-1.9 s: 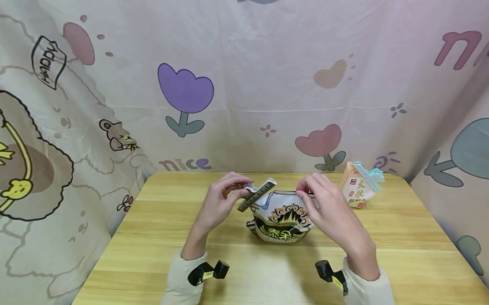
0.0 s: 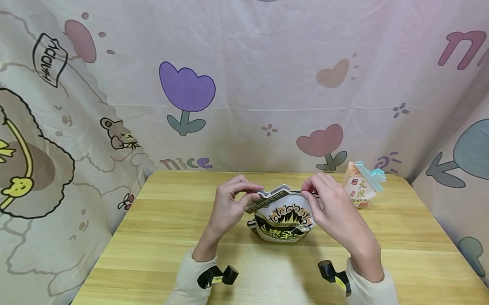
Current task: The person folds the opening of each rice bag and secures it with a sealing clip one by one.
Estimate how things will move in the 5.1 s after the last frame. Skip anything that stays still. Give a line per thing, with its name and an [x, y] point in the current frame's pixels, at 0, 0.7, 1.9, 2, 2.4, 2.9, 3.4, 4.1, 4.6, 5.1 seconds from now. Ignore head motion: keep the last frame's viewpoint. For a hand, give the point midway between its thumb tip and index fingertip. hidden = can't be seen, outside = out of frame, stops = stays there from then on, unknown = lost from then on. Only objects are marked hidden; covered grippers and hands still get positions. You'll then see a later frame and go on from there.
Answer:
white rice bag with black and gold print: [281, 219] [281, 220] [281, 220] [281, 219] [281, 220] [282, 220] [285, 219] [294, 221] [299, 222] [295, 216]
left hand: [258, 195] [260, 195] [259, 194] [259, 194] [259, 194] [259, 193] [264, 192] [296, 194] [292, 193] [289, 185]
right hand: [301, 194] [299, 194] [299, 194] [299, 194] [300, 194] [299, 194] [308, 193] [313, 197] [316, 196] [319, 187]

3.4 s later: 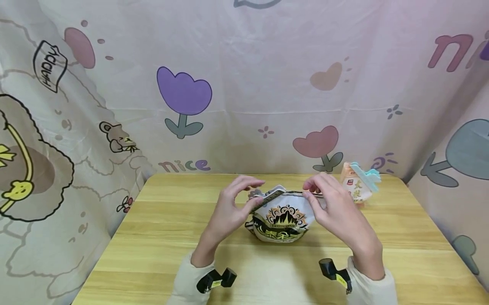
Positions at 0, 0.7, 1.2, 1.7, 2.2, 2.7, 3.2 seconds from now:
white rice bag with black and gold print: [280, 219] [289, 222] [294, 222] [290, 217] [288, 202] [300, 188] [305, 179]
white and dark sealing clip: [267, 197] hidden hidden hidden [259, 171] [271, 161] [277, 154]
left hand: [259, 193] [291, 195] [287, 194] [284, 186] [285, 167] [297, 153] [301, 146]
right hand: [302, 194] [307, 198] [310, 196] [313, 188] [312, 168] [321, 151] [324, 144]

